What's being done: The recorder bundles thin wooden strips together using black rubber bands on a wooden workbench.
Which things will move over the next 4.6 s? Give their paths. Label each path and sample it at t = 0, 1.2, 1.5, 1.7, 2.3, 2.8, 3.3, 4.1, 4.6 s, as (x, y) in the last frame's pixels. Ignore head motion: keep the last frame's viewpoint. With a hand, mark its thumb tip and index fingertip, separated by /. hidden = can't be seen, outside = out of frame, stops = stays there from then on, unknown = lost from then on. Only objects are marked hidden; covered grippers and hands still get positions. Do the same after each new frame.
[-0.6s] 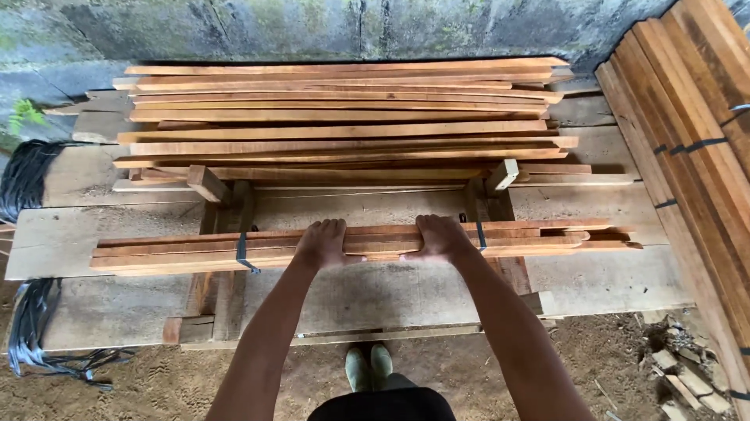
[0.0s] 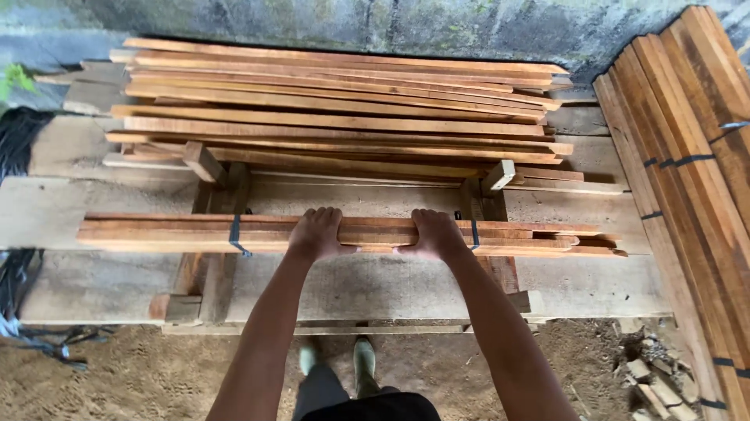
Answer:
banded bundle of wooden strips: (354, 235) (375, 241) (368, 244) (365, 245) (361, 240) (365, 235) (365, 239) (358, 241) (357, 246)
left hand: (353, 251)/(334, 222) (224, 255)/(215, 223) (230, 254)/(206, 221) (231, 254)/(205, 221) (234, 250)/(211, 217) (235, 247)/(213, 215) (228, 250)/(205, 216) (165, 223)/(165, 216) (123, 220)/(150, 212)
right hand: (399, 254)/(418, 226) (351, 258)/(371, 225) (288, 260)/(313, 227) (249, 257)/(276, 228) (252, 251)/(275, 223) (255, 249)/(278, 219) (256, 250)/(275, 216) (248, 254)/(273, 219) (183, 260)/(204, 221)

